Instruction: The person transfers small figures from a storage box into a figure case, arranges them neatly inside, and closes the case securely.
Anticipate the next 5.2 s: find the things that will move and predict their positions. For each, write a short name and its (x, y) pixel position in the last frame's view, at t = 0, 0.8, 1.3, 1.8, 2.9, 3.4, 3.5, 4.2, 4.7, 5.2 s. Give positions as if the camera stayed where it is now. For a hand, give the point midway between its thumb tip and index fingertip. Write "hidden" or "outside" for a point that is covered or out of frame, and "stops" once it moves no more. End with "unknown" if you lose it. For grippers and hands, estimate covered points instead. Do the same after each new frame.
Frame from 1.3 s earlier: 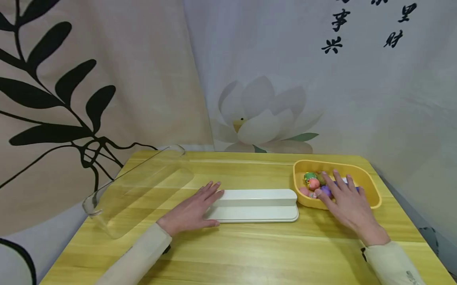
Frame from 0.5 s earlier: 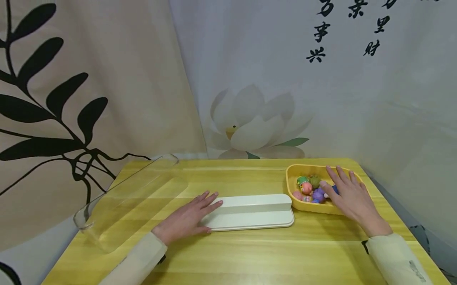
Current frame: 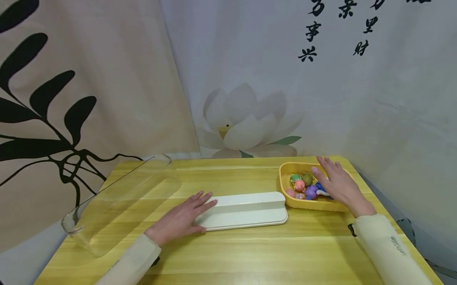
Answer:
pink and green figurine: (298, 184) (294, 179) (295, 179) (297, 171) (222, 196) (207, 213) (205, 214) (202, 214) (204, 214) (206, 214)
left hand: (207, 215) (206, 215) (205, 214) (199, 210) (197, 215) (196, 215) unknown
right hand: (310, 163) (290, 181) (293, 180) (293, 172) (218, 193) (201, 211) (200, 211) (195, 213) (197, 214) (225, 192)

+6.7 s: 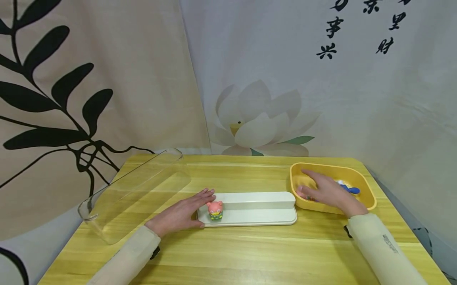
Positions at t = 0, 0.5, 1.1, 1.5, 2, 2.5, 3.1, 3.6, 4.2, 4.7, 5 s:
pink figurine with white and green hat: (303, 194) (301, 192) (301, 191) (305, 185) (307, 180) (301, 183) (282, 192) (266, 207) (261, 212) stops
right hand: (295, 179) (291, 187) (293, 191) (297, 182) (300, 177) (293, 182) (278, 192) (262, 208) (257, 212) (259, 212) (259, 208)

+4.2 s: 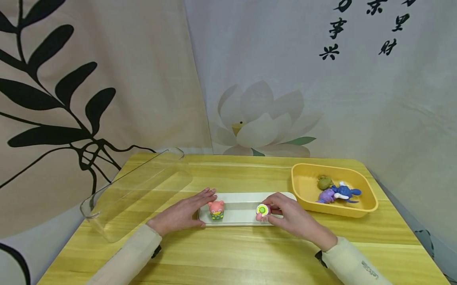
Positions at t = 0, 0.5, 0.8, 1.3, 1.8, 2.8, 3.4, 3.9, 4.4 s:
pink figurine with white and green hat: (262, 212) (264, 212) (264, 211) (264, 210) (263, 211) (238, 207) (234, 210) stops
right hand: (258, 213) (260, 212) (261, 208) (259, 209) (254, 211) (233, 206) (228, 209) stops

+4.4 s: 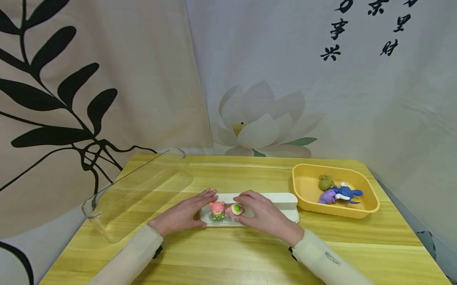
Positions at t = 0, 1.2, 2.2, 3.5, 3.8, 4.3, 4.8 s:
right hand: (230, 208) (300, 179) (336, 176) (330, 187) (328, 192) (329, 192) (334, 182)

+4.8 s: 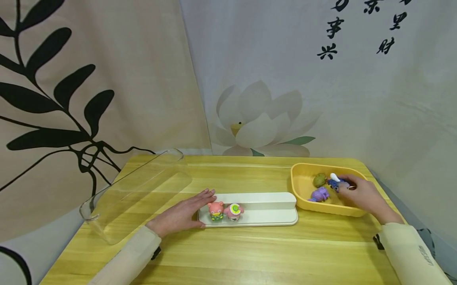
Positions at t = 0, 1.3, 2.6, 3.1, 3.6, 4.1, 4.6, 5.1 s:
blue Stitch figurine: (338, 184) (304, 188) (259, 203) (256, 207) stops
right hand: (333, 181) (302, 182) (257, 200) (251, 204) stops

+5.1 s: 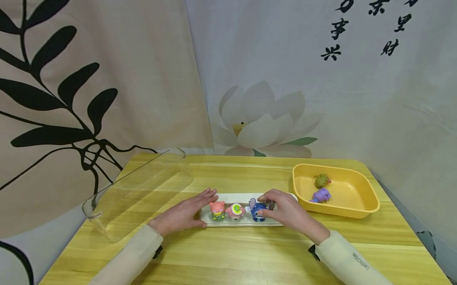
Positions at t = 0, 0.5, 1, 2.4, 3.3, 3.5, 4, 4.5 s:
right hand: (254, 207) (256, 210) (255, 210) (298, 185) (308, 188) (310, 189) (319, 195) (311, 198)

